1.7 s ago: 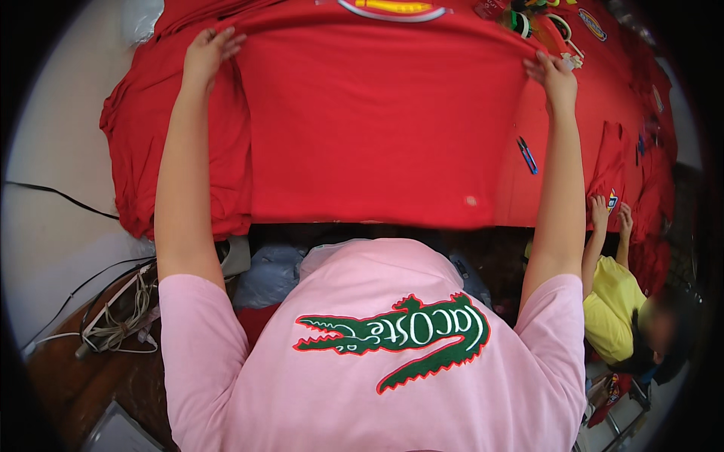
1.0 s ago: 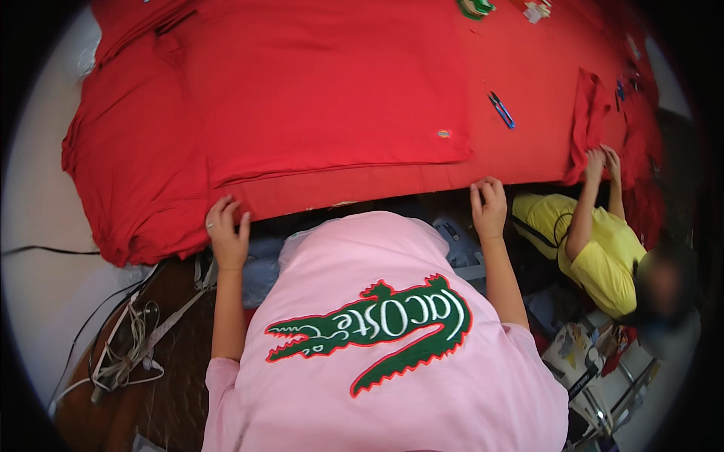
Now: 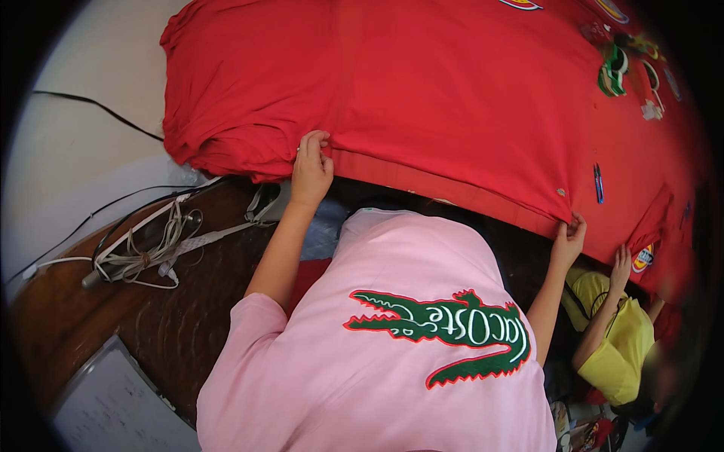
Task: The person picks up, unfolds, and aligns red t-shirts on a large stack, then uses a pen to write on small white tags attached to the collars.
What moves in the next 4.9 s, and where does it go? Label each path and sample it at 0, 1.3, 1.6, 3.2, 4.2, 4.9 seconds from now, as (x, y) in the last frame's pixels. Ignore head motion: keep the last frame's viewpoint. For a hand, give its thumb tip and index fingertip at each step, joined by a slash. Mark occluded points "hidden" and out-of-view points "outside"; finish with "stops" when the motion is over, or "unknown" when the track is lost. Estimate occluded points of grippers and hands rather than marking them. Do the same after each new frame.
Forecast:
red sleeveless Dickies shirt: (458, 90) (474, 69) (479, 66) outside (470, 115) (471, 112)
left hand: (325, 154)/(327, 134) (354, 134)/(347, 124) (366, 136)/(359, 126) unknown
right hand: (566, 220)/(574, 213) (477, 179)/(484, 169) (486, 164)/(487, 161) unknown

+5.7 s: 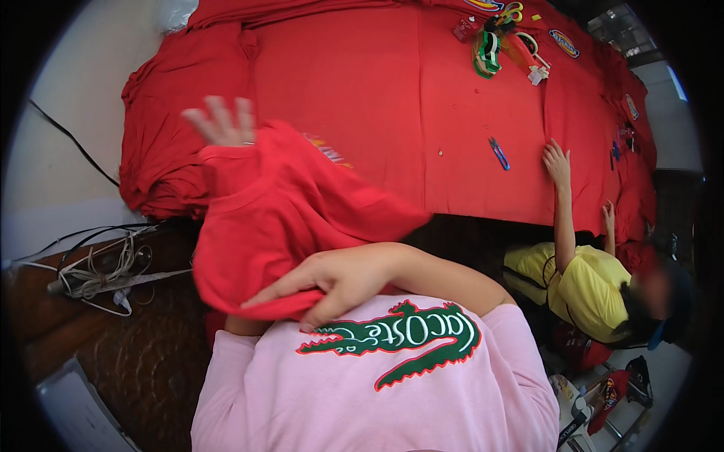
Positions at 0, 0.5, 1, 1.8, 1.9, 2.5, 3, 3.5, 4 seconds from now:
red sleeveless Dickies shirt: (288, 215) (361, 157) (355, 142) (367, 144) stops
left hand: (272, 143)/(287, 135) (345, 113)/(344, 87) (292, 151)/(276, 126) (303, 141)/(284, 123) (334, 130)/(319, 111) (371, 119)/(366, 95) stops
right hand: (306, 317)/(258, 289) (460, 181)/(469, 167) (377, 173)/(377, 147) (471, 111)/(478, 99) (476, 103)/(481, 93) (482, 26)/(480, 23) (476, 19)/(474, 16) (474, 19)/(473, 16) (473, 19)/(474, 8)

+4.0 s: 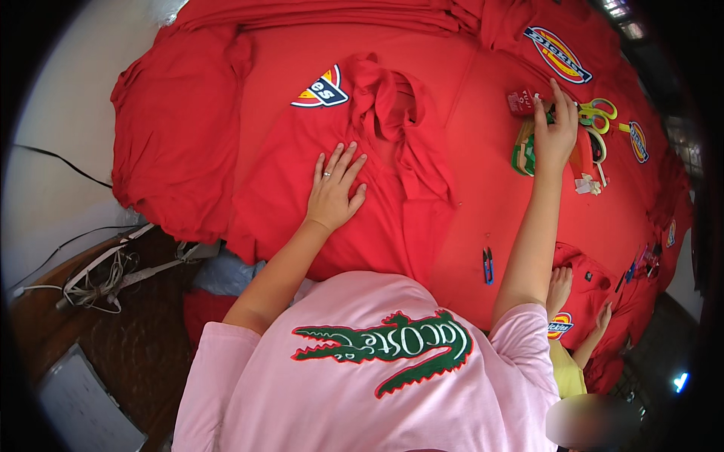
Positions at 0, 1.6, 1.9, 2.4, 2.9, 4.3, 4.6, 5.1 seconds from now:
red sleeveless Dickies shirt: (356, 198) (379, 249) (357, 263) (357, 323) (348, 357) (319, 320) (320, 275) (335, 235)
left hand: (362, 186)/(363, 156) (352, 248)/(362, 228) (307, 302)/(312, 298) (256, 315)/(271, 288) (222, 356)/(252, 344) (120, 296)/(178, 342) (108, 208)/(186, 213) (191, 158)/(241, 157)
right hand: (540, 99)/(548, 84) (333, 287)/(333, 292) (364, 341)/(367, 343) (407, 413)/(409, 400) (435, 442)/(423, 433) (456, 423)/(450, 360) (504, 370)/(484, 309) (479, 222)/(462, 215)

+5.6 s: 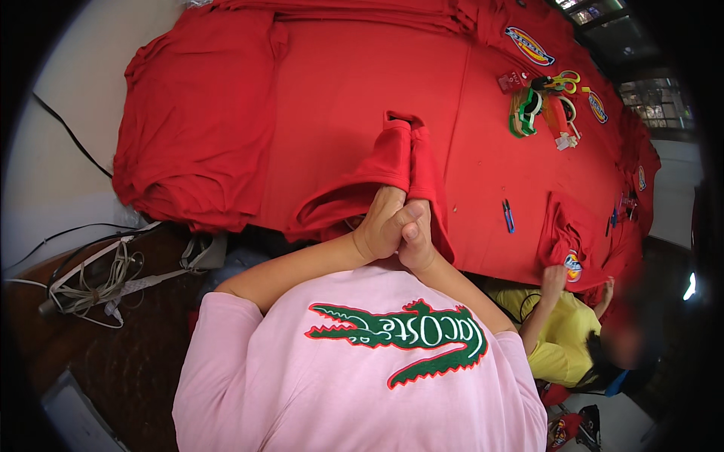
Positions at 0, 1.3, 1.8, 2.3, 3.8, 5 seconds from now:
red sleeveless Dickies shirt: (379, 186) (383, 204) (386, 207) (386, 209) (388, 211) (403, 201)
left hand: (413, 205)/(412, 184) (411, 163)/(414, 170) (410, 159)/(410, 172) (414, 167)/(418, 171) (410, 159)/(407, 173) (439, 132)/(450, 148)
right hand: (406, 228)/(388, 210) (429, 169)/(420, 167) (433, 174)/(422, 172) (425, 177)/(418, 171) (424, 172)/(415, 173) (490, 152)/(478, 157)

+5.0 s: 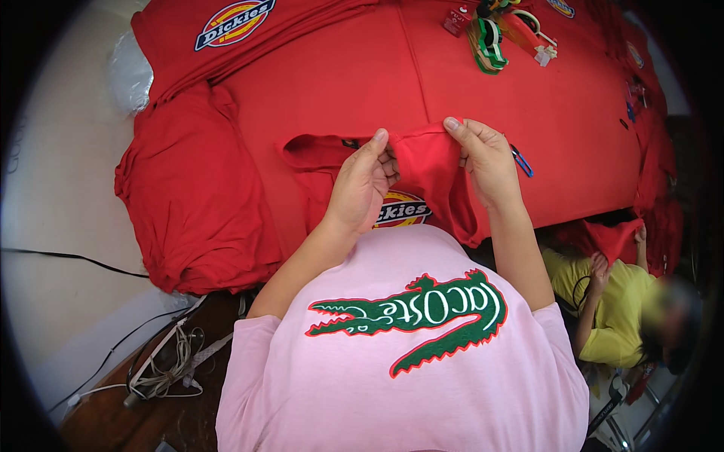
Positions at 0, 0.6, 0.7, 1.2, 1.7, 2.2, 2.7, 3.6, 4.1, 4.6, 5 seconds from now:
red sleeveless Dickies shirt: (398, 201) (395, 207) (393, 207) (377, 213) (377, 213) (358, 216) (346, 241) (381, 267) (372, 181) (372, 190) (375, 187)
left hand: (380, 131)/(402, 140) (376, 145)/(387, 156) (374, 152)/(382, 160) (343, 108)/(337, 93) (281, 168)/(283, 162) (245, 134)/(278, 131) (165, 181)/(235, 153) (146, 336)/(213, 303) (212, 98)/(240, 99) (282, 223)/(276, 213) (285, 186)/(289, 178)
right hand: (451, 120)/(442, 132) (452, 126)/(441, 136) (448, 127)/(439, 141) (477, 90)/(465, 96) (481, 118)/(467, 122) (458, 94)/(440, 94) (506, 102)/(483, 95) (542, 251)/(531, 217) (474, 35)/(468, 44) (472, 177)/(479, 170) (472, 174)/(481, 171)

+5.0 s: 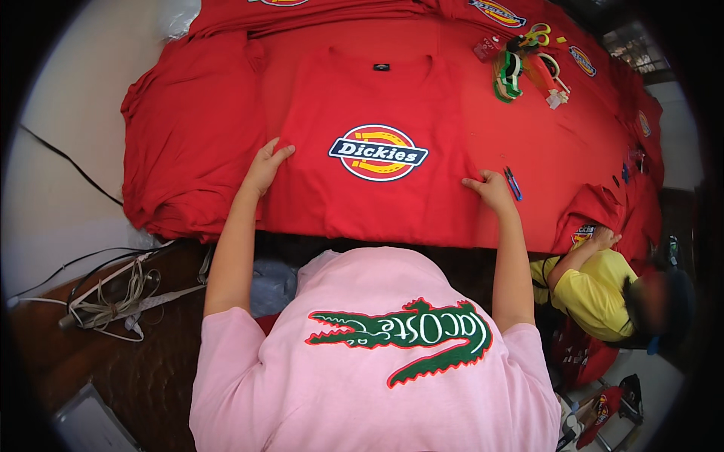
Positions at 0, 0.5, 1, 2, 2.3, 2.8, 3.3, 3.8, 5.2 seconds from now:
red sleeveless Dickies shirt: (377, 167) (380, 171) (413, 196) (369, 52) (366, 12) (368, 162) (368, 166) (369, 158) (379, 156)
left hand: (293, 144)/(297, 140) (277, 183)/(267, 161) (170, 201)/(172, 158) (159, 5)/(165, 4) (160, 46)/(150, 35) (256, 211)/(248, 193) (356, 186)/(339, 151) (328, 112)/(314, 87) (421, 103)/(412, 89)
right hand: (465, 182)/(472, 182) (483, 180)/(488, 169) (621, 196)/(623, 181) (586, 16)/(579, 8) (587, 74)/(580, 62) (483, 214)/(484, 205) (423, 172)/(426, 149) (421, 126)/(421, 105) (455, 94)/(459, 101)

